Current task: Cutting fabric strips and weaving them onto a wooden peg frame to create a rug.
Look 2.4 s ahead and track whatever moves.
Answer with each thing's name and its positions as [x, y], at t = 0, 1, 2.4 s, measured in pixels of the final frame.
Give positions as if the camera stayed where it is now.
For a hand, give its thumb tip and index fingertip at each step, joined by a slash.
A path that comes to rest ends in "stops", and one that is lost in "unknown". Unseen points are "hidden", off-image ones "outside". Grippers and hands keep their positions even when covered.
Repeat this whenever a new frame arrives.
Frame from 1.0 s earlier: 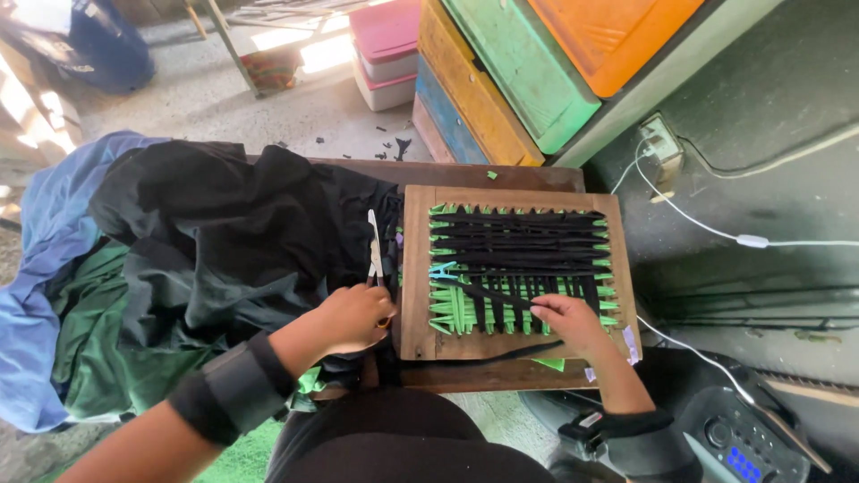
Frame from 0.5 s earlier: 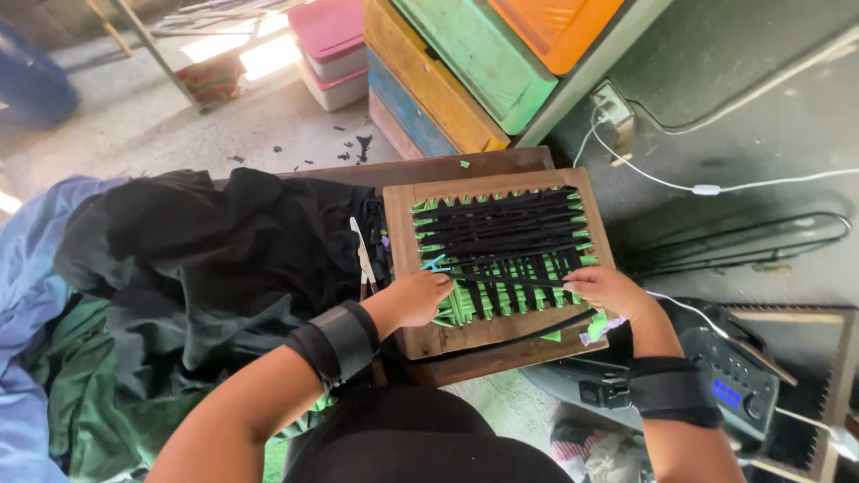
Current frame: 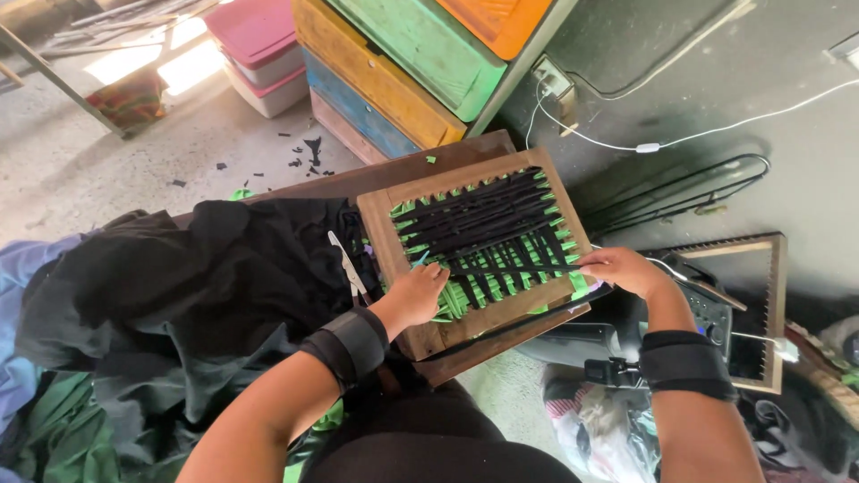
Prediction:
long black fabric strip: [544, 268] [549, 254] [470, 321]
left hand: [430, 301]/[446, 268] [431, 298]/[448, 257] [439, 273]/[446, 270]
right hand: [583, 270]/[577, 268] [564, 218]/[566, 215] [469, 285]/[476, 286]

